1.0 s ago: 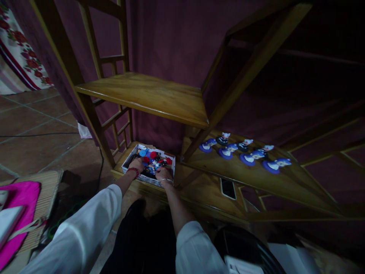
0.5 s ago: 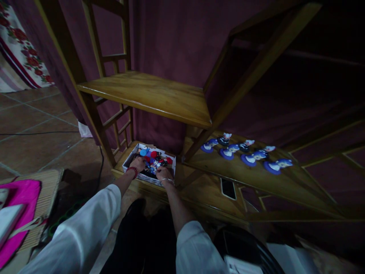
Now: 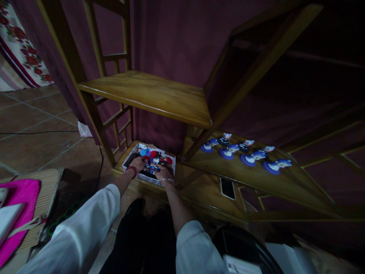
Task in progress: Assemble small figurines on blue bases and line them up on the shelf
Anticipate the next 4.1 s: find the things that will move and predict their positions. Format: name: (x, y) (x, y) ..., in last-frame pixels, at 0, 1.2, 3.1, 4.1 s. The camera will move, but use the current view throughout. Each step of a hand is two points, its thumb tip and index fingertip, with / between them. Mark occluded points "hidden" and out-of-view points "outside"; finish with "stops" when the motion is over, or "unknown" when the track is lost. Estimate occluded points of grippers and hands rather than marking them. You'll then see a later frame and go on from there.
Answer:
left hand: (146, 160)/(147, 161) (152, 166)/(150, 169) unknown

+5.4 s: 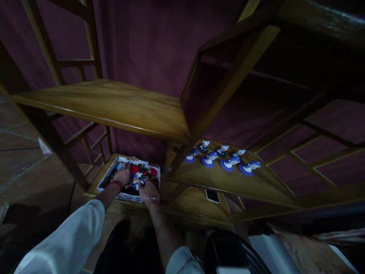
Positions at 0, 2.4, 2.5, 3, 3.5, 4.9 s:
left hand: (130, 174)/(131, 169) (135, 189)/(134, 183) (135, 189)/(134, 182) (129, 175)/(130, 168) (128, 173)/(129, 165) (129, 171)/(129, 169)
right hand: (141, 183)/(144, 182) (139, 192)/(138, 189) (139, 191)/(138, 189) (136, 189)/(139, 186) (138, 188)/(138, 187) (139, 189)/(138, 187)

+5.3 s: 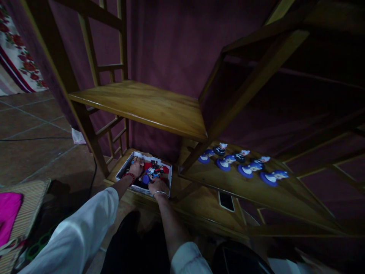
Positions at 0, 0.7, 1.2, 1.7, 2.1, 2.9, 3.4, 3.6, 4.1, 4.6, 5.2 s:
left hand: (141, 165)/(142, 162) (143, 171)/(146, 165) (145, 174)/(150, 168) (146, 177)/(150, 170) (147, 176)/(151, 173) (146, 174)/(149, 172) (148, 173)/(148, 174) (148, 172)/(148, 174) (146, 175)/(150, 172) (145, 173)/(144, 167) (147, 171)/(142, 163)
right hand: (151, 183)/(151, 181) (150, 180)/(152, 181) (153, 182)/(154, 176) (151, 179)/(152, 174) (153, 177)/(154, 176) (152, 175)/(153, 174) (154, 176)/(152, 177) (155, 175)/(152, 177) (151, 176)/(152, 177) (153, 178)/(156, 177) (153, 178)/(155, 177)

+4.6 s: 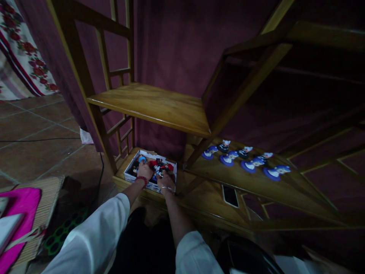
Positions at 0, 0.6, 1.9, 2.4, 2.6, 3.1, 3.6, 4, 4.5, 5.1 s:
light blue round base: (142, 159) (143, 159) (146, 162) (147, 169) (148, 174) (150, 186) (145, 204) (143, 225) outside outside
small white, blue and black figurine: (160, 172) (160, 173) (160, 173) (161, 174) (160, 175) (160, 187) (159, 202) (157, 225) outside outside
right hand: (159, 175)/(161, 174) (159, 175)/(161, 175) (160, 175)/(161, 174) (162, 175)/(161, 173) (160, 175)/(159, 172) (156, 186)/(159, 186) (156, 202)/(159, 197) (151, 228)/(155, 219) outside/(157, 265) outside

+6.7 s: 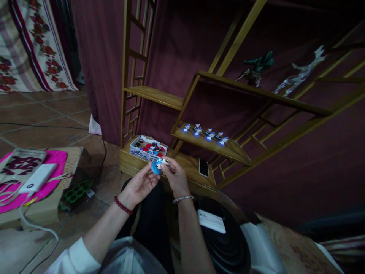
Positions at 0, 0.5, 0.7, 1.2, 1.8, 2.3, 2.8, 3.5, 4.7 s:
light blue round base: (156, 168) (157, 171) (158, 170) (158, 171) (160, 173) (160, 173) (162, 175) (164, 174) (166, 175)
small white, blue and black figurine: (162, 162) (164, 165) (163, 164) (164, 165) (165, 167) (166, 167) (167, 169) (168, 167) (171, 168)
left hand: (152, 164)/(157, 167) (154, 166)/(159, 168) (154, 166)/(159, 168) (154, 166)/(159, 168) (156, 168)/(161, 169) (158, 168)/(163, 170) (159, 170)/(164, 171) (159, 170)/(165, 171) (162, 172)/(167, 171)
right hand: (161, 165)/(161, 159) (163, 167)/(162, 159) (165, 167)/(163, 158) (164, 170)/(163, 159) (165, 171)/(163, 162) (166, 171)/(164, 162) (167, 173)/(165, 164) (168, 173)/(167, 160) (171, 173)/(169, 165)

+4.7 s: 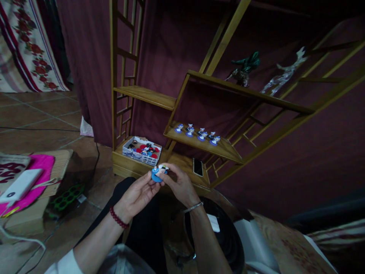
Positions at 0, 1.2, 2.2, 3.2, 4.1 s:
light blue round base: (156, 177) (158, 177) (178, 169) (193, 160) (205, 155)
small white, blue and black figurine: (161, 170) (163, 169) (182, 162) (196, 154) (208, 151)
left hand: (152, 174)/(158, 172) (154, 174)/(160, 172) (174, 165)/(178, 165) (189, 158)/(191, 155) (201, 155)/(203, 153)
right hand: (161, 174)/(159, 167) (163, 175)/(162, 164) (184, 165)/(182, 159) (197, 159)/(196, 153) (208, 153)/(207, 150)

